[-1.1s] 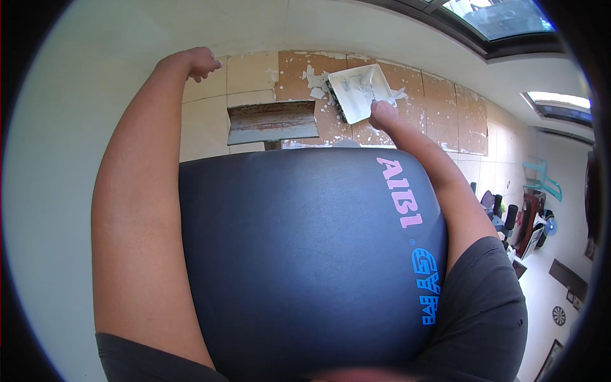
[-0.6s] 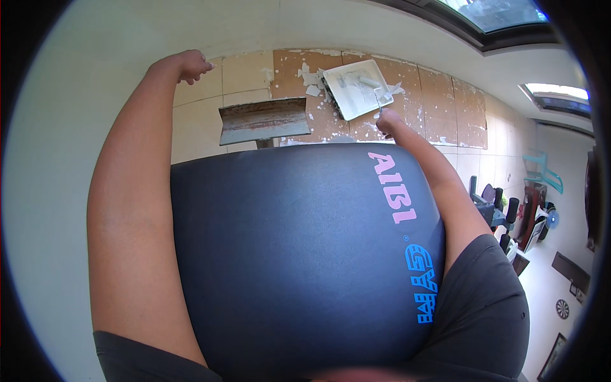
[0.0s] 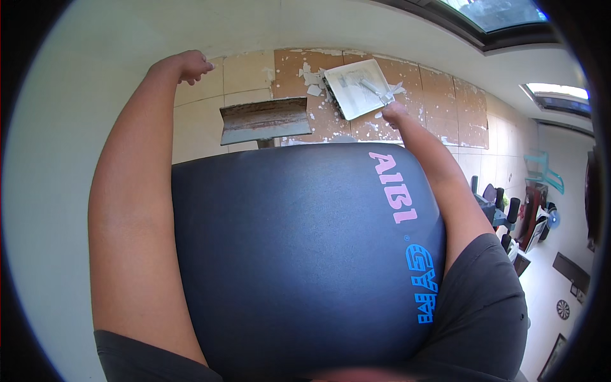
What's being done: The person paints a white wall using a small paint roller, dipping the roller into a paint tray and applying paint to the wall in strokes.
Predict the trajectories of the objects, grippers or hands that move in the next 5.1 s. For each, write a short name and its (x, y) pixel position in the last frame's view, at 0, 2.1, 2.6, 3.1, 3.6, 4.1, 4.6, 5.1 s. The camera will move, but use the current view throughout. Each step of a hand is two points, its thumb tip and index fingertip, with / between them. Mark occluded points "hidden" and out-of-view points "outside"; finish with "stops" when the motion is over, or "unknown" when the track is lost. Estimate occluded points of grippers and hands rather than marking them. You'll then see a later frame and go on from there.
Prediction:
small long-handled paint roller: (381, 96) (276, 47) (206, 20) (189, 33) (133, 1) hidden hidden hidden
left hand: (213, 66)/(201, 72) (214, 53)/(208, 63) (211, 14)/(214, 18) (194, 19)/(199, 17) outside unknown
right hand: (386, 111)/(388, 115) (302, 57)/(303, 66) (224, 79)/(218, 52) (211, 109)/(219, 48) (239, 93)/(244, 66) (243, 91)/(249, 72) (242, 81)/(249, 65) (244, 77)/(250, 62)

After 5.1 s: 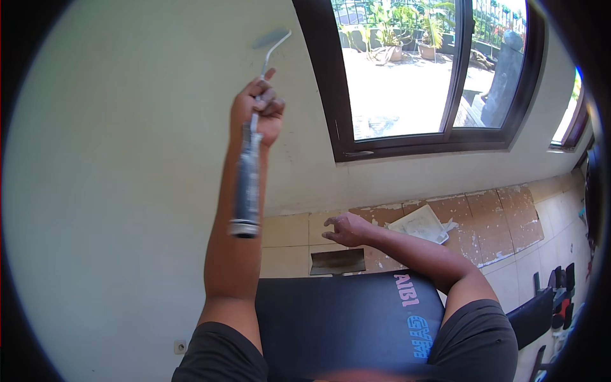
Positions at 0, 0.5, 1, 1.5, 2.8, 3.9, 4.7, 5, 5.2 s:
small long-handled paint roller: (257, 107) (292, 132) (311, 163) (283, 117) (221, 52) (183, 89) (206, 87) (164, 18) (199, 50)
left hand: (263, 78)/(277, 69) (294, 127)/(303, 123) (312, 159)/(320, 162) (266, 110)/(279, 113) (220, 23)/(235, 35) (180, 59)/(194, 73) (203, 57)/(215, 75) outside/(183, 0) (197, 21)/(209, 35)
right hand: (326, 235)/(330, 224) (319, 207)/(312, 219) (321, 233)/(327, 241) (294, 189)/(300, 190) (307, 230)/(312, 234) (313, 239)/(317, 240) stops

